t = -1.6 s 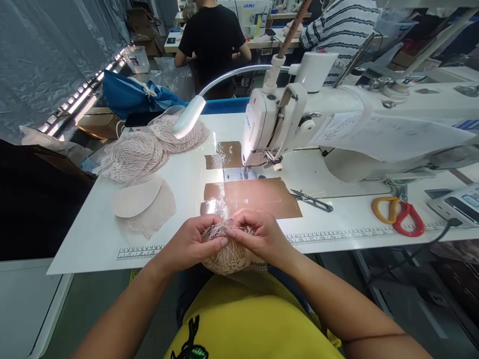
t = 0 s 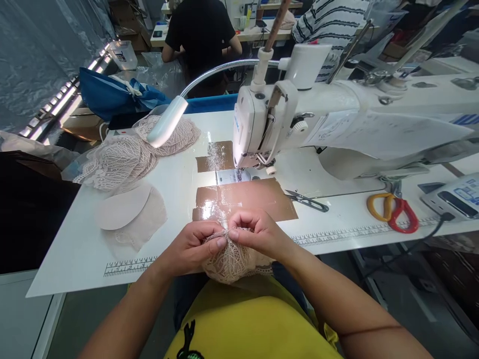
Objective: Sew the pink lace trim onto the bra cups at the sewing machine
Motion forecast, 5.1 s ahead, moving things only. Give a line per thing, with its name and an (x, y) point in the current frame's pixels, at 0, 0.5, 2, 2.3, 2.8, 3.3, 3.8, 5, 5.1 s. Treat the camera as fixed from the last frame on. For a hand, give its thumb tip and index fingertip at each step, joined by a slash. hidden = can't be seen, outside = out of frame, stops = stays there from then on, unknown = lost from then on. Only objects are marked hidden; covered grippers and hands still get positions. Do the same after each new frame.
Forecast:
pink lace-covered bra cup: (230, 258) (162, 198) (215, 178) (215, 179) (218, 184) (215, 187) (233, 227) (228, 215) (230, 222)
left hand: (227, 240)/(218, 253) (170, 180)/(166, 189) (238, 184)/(241, 180) (236, 181)/(238, 179) (222, 198)/(231, 194) (216, 199)/(225, 196) (240, 215)/(244, 203) (233, 201)/(241, 187) (234, 206)/(240, 195)
right hand: (228, 234)/(232, 238) (260, 200)/(255, 200) (254, 192)/(240, 185) (253, 191)/(241, 187) (254, 188)/(241, 186) (254, 190)/(243, 191) (252, 194)/(240, 190) (252, 191)/(245, 190) (251, 193)/(245, 194)

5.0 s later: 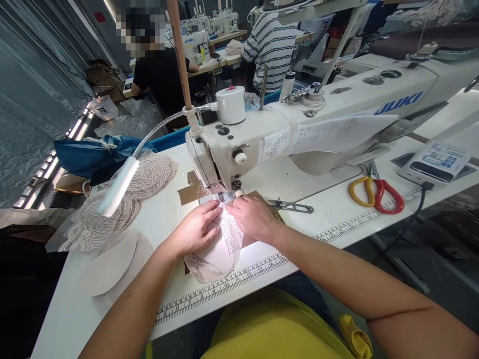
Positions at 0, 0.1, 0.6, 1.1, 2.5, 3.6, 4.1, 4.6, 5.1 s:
pink lace-covered bra cup: (218, 244) (220, 251) (220, 256) (218, 257) (212, 251) (207, 243) (215, 242) (214, 254) (216, 243)
left hand: (218, 229)/(224, 211) (219, 234)/(224, 220) (215, 215)/(214, 221) (220, 214)/(218, 210) (194, 205)/(189, 194) (210, 228)/(213, 217) (221, 225)/(226, 215) (217, 222)/(222, 213) (219, 216)/(222, 206)
right hand: (236, 213)/(230, 213) (235, 214)/(231, 217) (232, 214)/(228, 213) (228, 214)/(227, 218) (230, 214)/(236, 221) unknown

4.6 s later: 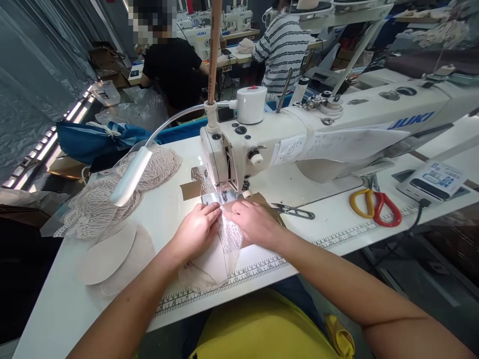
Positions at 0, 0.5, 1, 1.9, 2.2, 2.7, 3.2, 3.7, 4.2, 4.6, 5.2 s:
pink lace-covered bra cup: (214, 251) (217, 241) (216, 240) (208, 233) (207, 231) (205, 231) (204, 230) (205, 232) (205, 229) (197, 215) (193, 204)
left hand: (219, 220)/(224, 211) (222, 214)/(225, 204) (218, 214)/(224, 201) (215, 225)/(216, 231) (219, 231)/(227, 230) (223, 237)/(234, 230) (225, 237)/(237, 228) (218, 234)/(230, 221) (213, 228)/(228, 214) (211, 216)/(223, 202) (212, 213)/(226, 206)
right hand: (240, 219)/(229, 218) (241, 210)/(230, 208) (241, 210)/(232, 210) (244, 221)/(234, 221) (251, 237)/(237, 237) (251, 237)/(236, 237) (249, 230)/(237, 228) (246, 229)/(237, 230) (242, 225)/(236, 226) (234, 214)/(233, 220) (237, 212)/(228, 212)

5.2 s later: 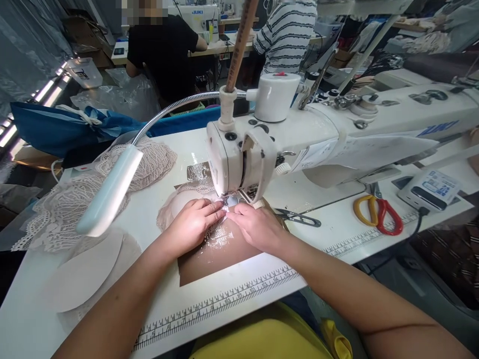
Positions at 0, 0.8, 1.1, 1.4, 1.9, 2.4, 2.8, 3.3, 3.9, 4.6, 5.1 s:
pink lace-covered bra cup: (190, 209) (187, 207) (189, 208) (194, 210) (213, 248) (213, 246) (212, 248) (210, 246) (207, 238) (202, 216) (200, 214)
left hand: (211, 219)/(227, 211) (207, 210)/(220, 201) (206, 211)/(214, 200) (210, 213)/(211, 202) (222, 225)/(224, 213) (222, 224)/(226, 211) (221, 226)/(226, 212) (220, 226)/(226, 211) (219, 228)/(228, 214) (218, 220)/(228, 211) (220, 219)/(227, 209)

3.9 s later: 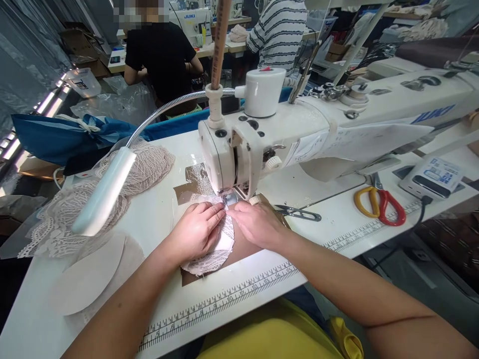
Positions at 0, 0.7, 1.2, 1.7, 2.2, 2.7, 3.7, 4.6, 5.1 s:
pink lace-covered bra cup: (207, 237) (201, 216) (199, 214) (197, 212) (197, 210) (196, 210) (193, 215) (192, 209) (191, 208)
left hand: (219, 227)/(227, 213) (218, 219)/(227, 209) (219, 218)/(226, 207) (223, 230)/(228, 215) (223, 227)/(231, 216) (223, 228)/(228, 218) (225, 230)/(224, 226) (223, 227)/(229, 220) (223, 232)/(230, 222)

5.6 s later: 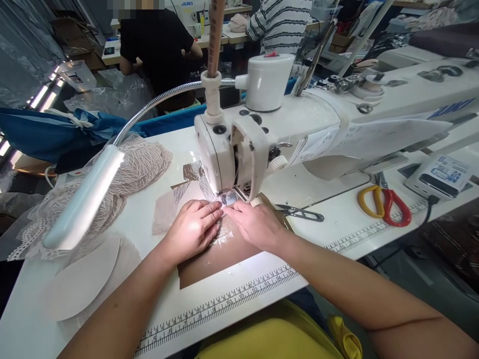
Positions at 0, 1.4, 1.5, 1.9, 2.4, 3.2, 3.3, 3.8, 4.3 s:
pink lace-covered bra cup: (186, 206) (168, 208) stops
plain bra cup pad with mesh: (90, 280) (90, 280) (90, 280) (90, 280) (90, 280) (90, 280) (90, 280) (90, 280) (103, 289)
bundle of pink lace pieces: hidden (340, 207) (340, 207) (345, 213) (315, 215) (335, 203) (341, 204) (334, 209) (334, 209)
black thread snips: (301, 212) (301, 212) (301, 212) (301, 212) (301, 212) (292, 215) (281, 218) stops
left hand: (219, 225)/(227, 214) (240, 259)/(246, 236) (262, 257)/(269, 235) (310, 211)/(294, 199) (339, 172)/(321, 172) (284, 242)/(283, 218) (241, 265)/(240, 240) (57, 327)/(47, 301) (86, 302)/(74, 285)
right hand: (238, 217)/(226, 212) (286, 235)/(270, 222) (284, 239)/(269, 225) (404, 212)/(442, 187) (316, 220)/(317, 202) (358, 213)/(344, 207) (370, 221)/(359, 213) (260, 258)/(249, 257) (177, 240)/(176, 217)

